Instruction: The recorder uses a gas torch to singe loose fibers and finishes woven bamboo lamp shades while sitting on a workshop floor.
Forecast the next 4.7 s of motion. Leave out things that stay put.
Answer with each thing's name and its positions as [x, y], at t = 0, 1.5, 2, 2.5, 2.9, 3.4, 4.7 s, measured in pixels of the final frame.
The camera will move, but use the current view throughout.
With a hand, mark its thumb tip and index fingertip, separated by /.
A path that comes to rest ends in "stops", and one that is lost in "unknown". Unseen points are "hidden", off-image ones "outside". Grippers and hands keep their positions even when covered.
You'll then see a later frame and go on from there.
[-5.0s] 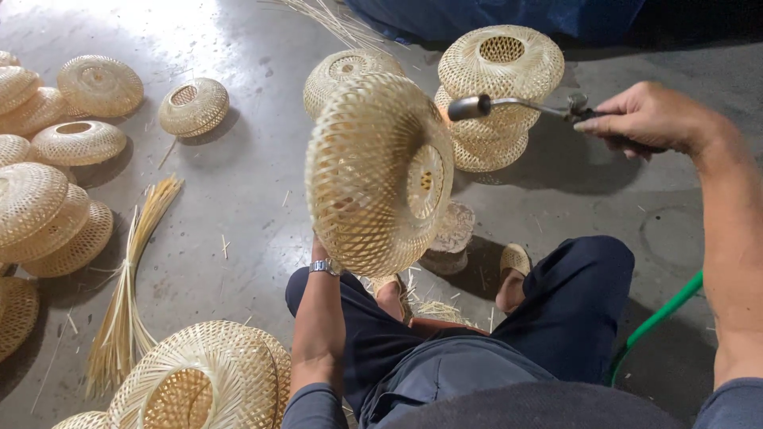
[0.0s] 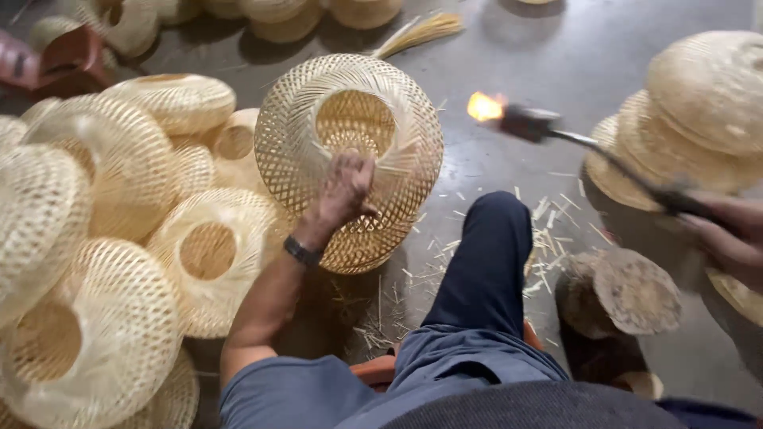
woven bamboo lamp shade: [349, 141] [255, 143] [247, 151] [312, 106] stops
left hand: [374, 217]/[369, 160] [318, 151]/[289, 118] [302, 164]/[274, 119] [364, 142]/[355, 89] [528, 188]/[538, 153] [741, 229]/outside [638, 266]/[718, 216]

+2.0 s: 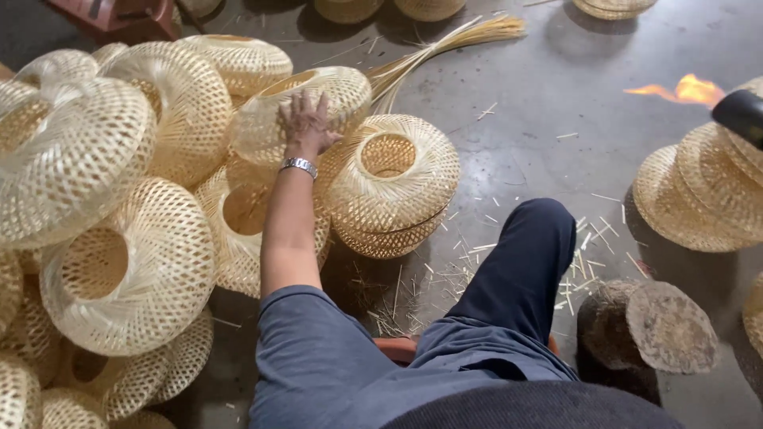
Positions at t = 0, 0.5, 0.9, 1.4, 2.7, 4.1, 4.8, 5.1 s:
gas torch with green hose: hidden outside outside outside outside outside [753, 225] [755, 232]
woven bamboo lamp shade: [300, 116] [381, 78] stops
woven bamboo lamp shade: hidden outside outside outside outside [667, 241] [674, 254] [674, 254]
left hand: [345, 139]/[325, 89] [413, 126]/[414, 71] [572, 199]/[589, 166] outside [671, 297]/outside [581, 231]/[545, 202] [538, 163]/[557, 175] [534, 129]/[579, 131]

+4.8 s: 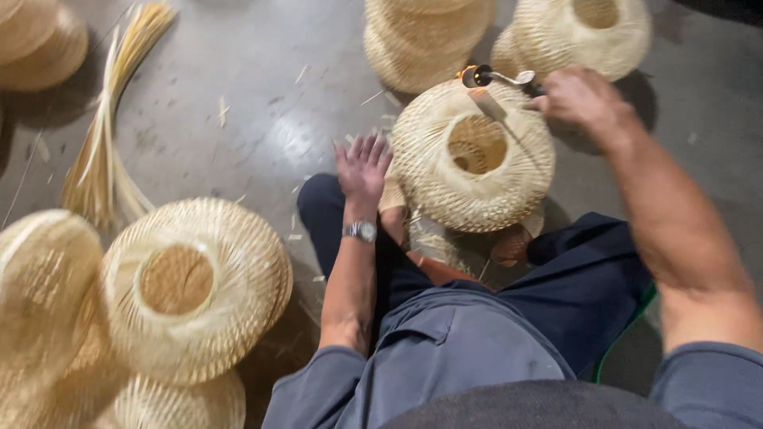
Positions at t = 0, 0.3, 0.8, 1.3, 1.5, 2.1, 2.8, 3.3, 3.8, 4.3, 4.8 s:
gas torch with green hose: [510, 80] [512, 94] [591, 127] [606, 175] [606, 177] [606, 162] [550, 124] [582, 135] [573, 144] [586, 136] [570, 142]
woven bamboo lamp shade: [473, 155] [473, 155] [473, 155] [473, 155] [472, 137] [476, 129] [475, 132] [477, 130] [473, 119] [468, 122] [463, 132]
left hand: [336, 144]/[362, 135] [302, 129]/[338, 101] [294, 116]/[335, 84] [374, 117]/[382, 111] [406, 149]/[376, 150] [432, 169]/[389, 169] [429, 175]/[388, 161] [463, 178]/[475, 141] [488, 172]/[480, 133] [473, 171]/[471, 141] [469, 173]/[464, 150]
right hand: [530, 105]/[555, 109] [527, 123]/[555, 134] [609, 157]/[636, 171] [636, 208]/[646, 225] [629, 212]/[640, 231] [621, 196]/[632, 218] [559, 158]/[576, 163] [588, 169]/[603, 172] [594, 175]/[607, 183] [593, 173]/[609, 182] [586, 173]/[601, 179]

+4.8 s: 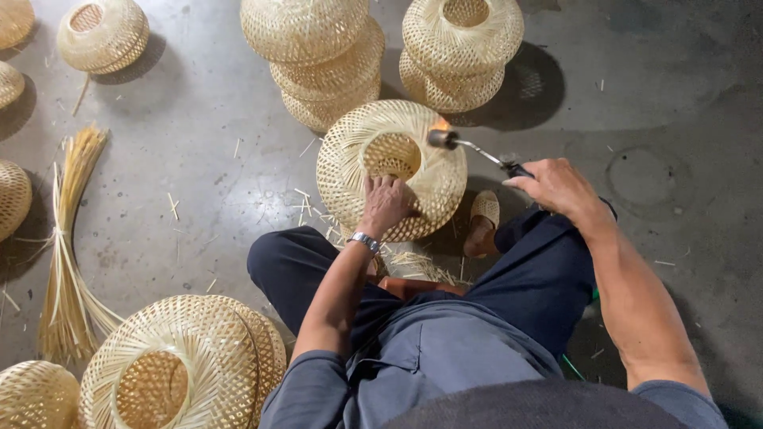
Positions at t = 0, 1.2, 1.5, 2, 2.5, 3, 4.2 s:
gas torch with green hose: [486, 155] [502, 129] [493, 138] [492, 154] [510, 163] [504, 149] [513, 161]
left hand: [414, 203]/[401, 183] [406, 226]/[396, 179] [410, 212]/[398, 178] [401, 218]/[393, 178] [423, 216]/[407, 171] [422, 216]/[400, 168] [407, 212]/[401, 179]
right hand: [509, 179]/[525, 179] [519, 149]/[535, 164] [518, 160]/[536, 177] [517, 176]/[529, 188] [534, 191]/[551, 208] [520, 177]/[536, 190] [532, 190]/[550, 205]

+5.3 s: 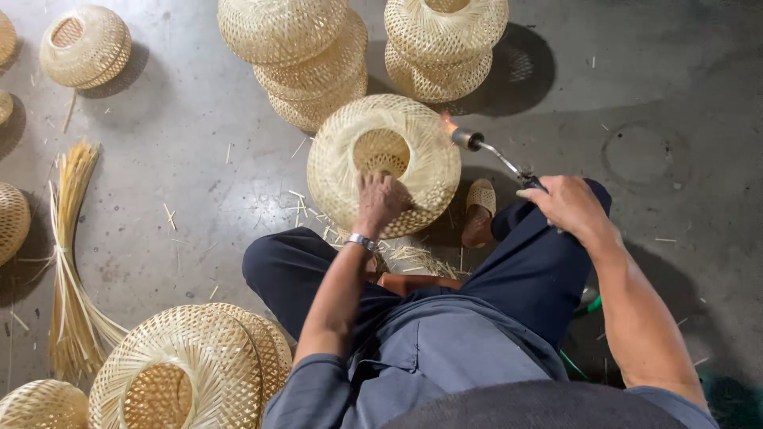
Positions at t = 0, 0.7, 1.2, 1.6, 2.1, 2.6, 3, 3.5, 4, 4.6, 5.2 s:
gas torch with green hose: [503, 160] [507, 177] [480, 176] [446, 179] [420, 153] [440, 152] [445, 140] [453, 136] [441, 150] [428, 146] [408, 131]
woven bamboo lamp shade: [384, 164] [379, 160] [379, 161] [384, 161] [387, 147] [374, 124] [390, 107] [404, 115] [388, 109] [403, 118] [427, 129]
left hand: [400, 199]/[393, 179] [421, 199]/[395, 162] [339, 193]/[311, 202] [351, 192]/[343, 192] [356, 187]/[325, 184] [373, 188]/[310, 177] [381, 185]/[319, 163] [367, 181]/[311, 143] [332, 176]/[295, 149] [329, 185]/[316, 168] [350, 196]/[361, 187]
right hand: [521, 191]/[539, 204] [528, 208]/[543, 222] [507, 207]/[520, 217] [466, 210]/[484, 205] [452, 192]/[457, 170] [474, 172]/[473, 153] [478, 152]/[483, 149] [482, 153]/[507, 144] [480, 159]/[491, 154] [468, 161]/[464, 150] [445, 163]/[466, 156]

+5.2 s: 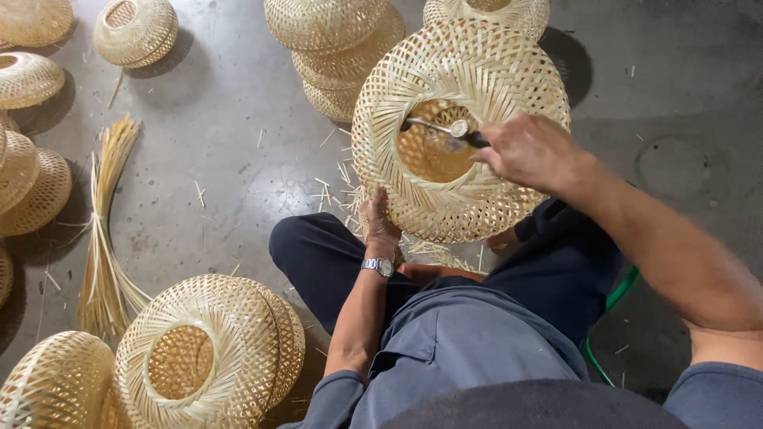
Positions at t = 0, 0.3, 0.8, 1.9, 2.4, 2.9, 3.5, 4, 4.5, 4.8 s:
gas torch with green hose: [444, 129] [446, 139] [461, 144] [465, 157] [447, 161] [489, 113] [484, 131] [481, 169] [447, 150] [470, 108]
woven bamboo lamp shade: [460, 130] [460, 132] [440, 126] [427, 122] [432, 125] [420, 117] [421, 119] [425, 123] [443, 124] [434, 124]
left hand: [378, 191]/[389, 182] [382, 191]/[389, 180] [377, 187]/[370, 176] [375, 184]/[362, 171] [383, 187]/[365, 171] [397, 184]/[363, 168] [395, 184]/[359, 168] [388, 188]/[357, 169] [381, 189]/[368, 176] [389, 190]/[368, 179]
right hand: [478, 164]/[500, 158] [482, 164]/[494, 148] [503, 165]/[514, 154] [503, 176]/[519, 170] [479, 182]/[491, 173] [528, 139]/[532, 122] [517, 148]/[527, 143] [516, 179]/[525, 172] [471, 176]/[471, 169] [486, 147]/[498, 120]

